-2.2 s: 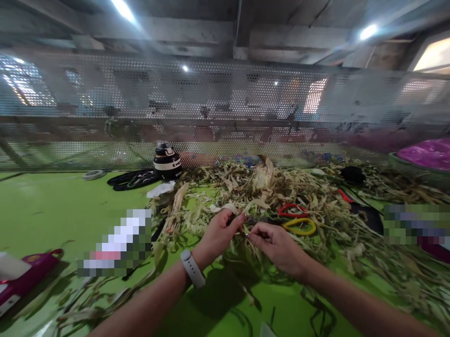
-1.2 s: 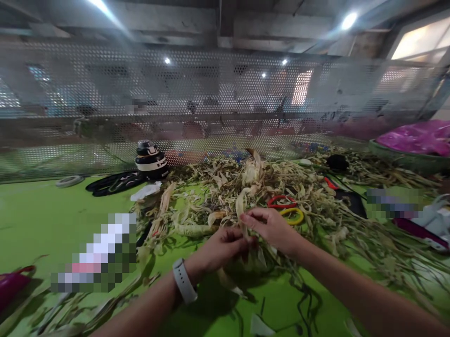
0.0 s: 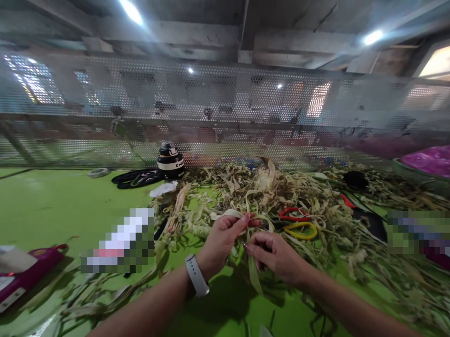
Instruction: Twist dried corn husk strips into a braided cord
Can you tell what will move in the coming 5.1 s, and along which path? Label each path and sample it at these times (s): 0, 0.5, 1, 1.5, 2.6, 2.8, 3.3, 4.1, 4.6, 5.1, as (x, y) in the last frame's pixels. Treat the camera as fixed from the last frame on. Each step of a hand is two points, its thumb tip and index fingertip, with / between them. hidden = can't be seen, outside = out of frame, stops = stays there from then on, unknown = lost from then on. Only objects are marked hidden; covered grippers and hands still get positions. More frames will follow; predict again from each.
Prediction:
corn husk strip braid: (248, 227) (251, 221) (254, 226) (259, 230) (261, 242) (263, 251) (257, 234) (244, 219) (245, 221) (249, 225)
left hand: (251, 215)/(256, 220) (250, 215)/(251, 223) (259, 223)/(255, 236) (259, 228)/(259, 240) (271, 256)/(268, 268) (276, 264)/(272, 278) (263, 235)/(262, 249) (247, 216)/(252, 217) (248, 217)/(249, 215) (249, 227)/(248, 215)
right hand: (245, 246)/(256, 258) (257, 227)/(256, 230) (259, 221)/(267, 237) (265, 213)/(269, 230) (252, 231)/(251, 237) (253, 231)/(252, 239) (258, 223)/(264, 233) (285, 202)/(283, 203) (252, 255)/(243, 254) (257, 246)/(250, 241)

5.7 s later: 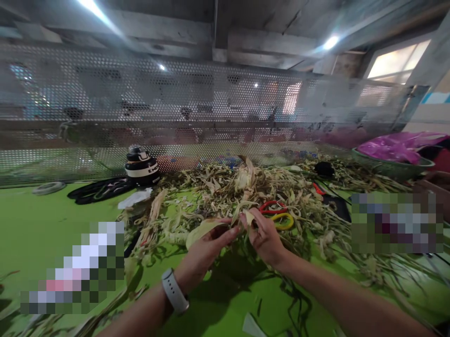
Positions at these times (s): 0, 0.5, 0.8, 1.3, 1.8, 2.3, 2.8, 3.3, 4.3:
corn husk strip braid: (238, 223) (227, 223) (224, 218) (228, 223) (232, 225) (229, 230) (226, 231) (225, 226) (222, 219)
left hand: (235, 230)/(233, 222) (229, 224)/(225, 218) (224, 220)/(220, 213) (228, 227)/(229, 222) (230, 229)/(235, 224) (230, 233)/(231, 224) (225, 231)/(229, 224) (224, 225)/(225, 221) (225, 218)/(225, 215)
right hand: (243, 220)/(243, 224) (271, 188)/(271, 193) (245, 209)/(245, 213) (236, 232)/(234, 232) (233, 224)/(237, 233) (235, 221)/(238, 228) (254, 205)/(256, 200) (235, 232)/(235, 221) (230, 246)/(226, 245)

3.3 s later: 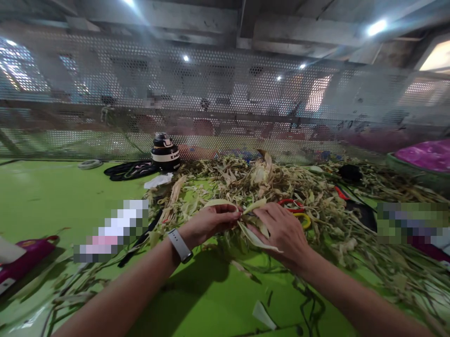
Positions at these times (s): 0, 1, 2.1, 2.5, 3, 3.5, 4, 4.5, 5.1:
corn husk strip braid: (241, 217) (239, 211) (244, 216) (241, 219) (252, 217) (241, 214) (240, 218) (243, 217) (248, 219)
left hand: (242, 216)/(241, 212) (241, 209)/(242, 207) (246, 215)/(240, 217) (245, 214)/(240, 215) (252, 224)/(251, 224) (242, 211)/(239, 211) (247, 221)/(240, 215) (247, 221)/(236, 214) (249, 221)/(236, 215)
right hand: (251, 224)/(251, 215) (245, 237)/(241, 236) (259, 208)/(264, 219) (249, 240)/(240, 235) (256, 213)/(255, 217) (259, 226)/(246, 214) (252, 230)/(251, 231) (252, 222)/(254, 226) (256, 220)/(258, 228)

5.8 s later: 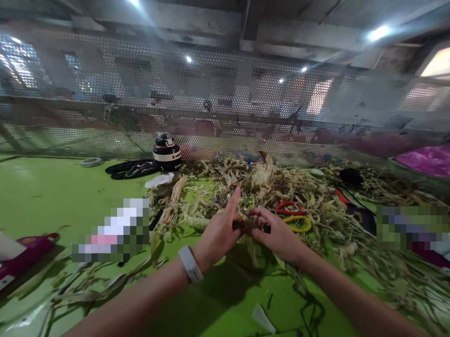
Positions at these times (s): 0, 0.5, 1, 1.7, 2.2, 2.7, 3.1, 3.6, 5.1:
corn husk strip braid: (247, 225) (251, 223) (272, 262) (251, 218) (251, 219) (246, 211) (244, 214) (239, 212) (254, 233)
left hand: (243, 229)/(239, 188) (246, 233)/(249, 204) (276, 268)/(277, 281) (257, 220)/(250, 229) (254, 217)/(247, 222) (246, 208)/(245, 210) (249, 209)/(252, 211) (245, 205)/(246, 210) (262, 240)/(251, 248)
right hand: (249, 229)/(247, 217) (254, 220)/(254, 220) (267, 201)/(266, 202) (259, 213)/(252, 210) (259, 208)/(260, 225) (264, 212)/(263, 210) (244, 233)/(251, 246) (247, 240)/(249, 249) (258, 216)/(257, 222)

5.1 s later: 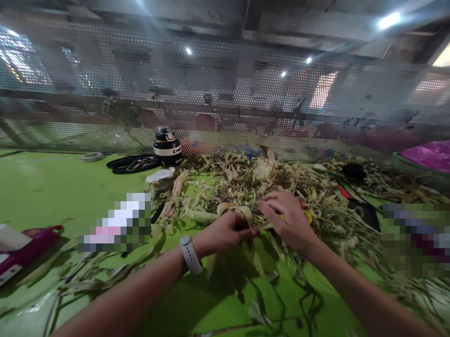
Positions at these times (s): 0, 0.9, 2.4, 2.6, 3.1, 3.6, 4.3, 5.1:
corn husk strip braid: (255, 227) (257, 226) (257, 220) (254, 216) (242, 202) (233, 202) (233, 206) (249, 213)
left hand: (263, 233)/(252, 242) (262, 222)/(260, 238) (262, 224)/(260, 242) (257, 216)/(257, 229) (244, 202)/(248, 199) (240, 197)/(241, 200) (239, 206)/(242, 201) (243, 211)/(247, 209)
right hand: (259, 210)/(258, 217) (258, 203)/(258, 223) (262, 205)/(271, 221) (278, 190)/(277, 200) (243, 228)/(243, 223) (239, 233)/(241, 235) (246, 231)/(244, 231) (261, 205)/(263, 212)

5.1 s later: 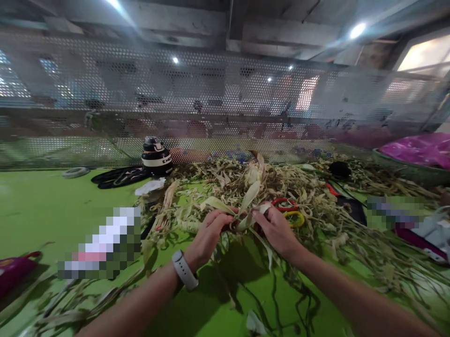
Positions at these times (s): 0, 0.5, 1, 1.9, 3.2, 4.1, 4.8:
corn husk strip braid: (241, 219) (246, 219) (237, 218) (248, 215) (232, 212) (247, 217) (241, 219)
left hand: (236, 218)/(240, 215) (247, 220)/(250, 222) (236, 219)/(234, 223) (246, 222)/(246, 214) (232, 205)/(227, 205) (247, 222)/(245, 224) (241, 219)/(236, 220)
right hand: (252, 211)/(255, 217) (252, 208)/(252, 216) (245, 228)/(241, 227) (251, 214)/(252, 217) (240, 225)/(251, 206) (252, 210)/(252, 215) (260, 223)/(247, 212)

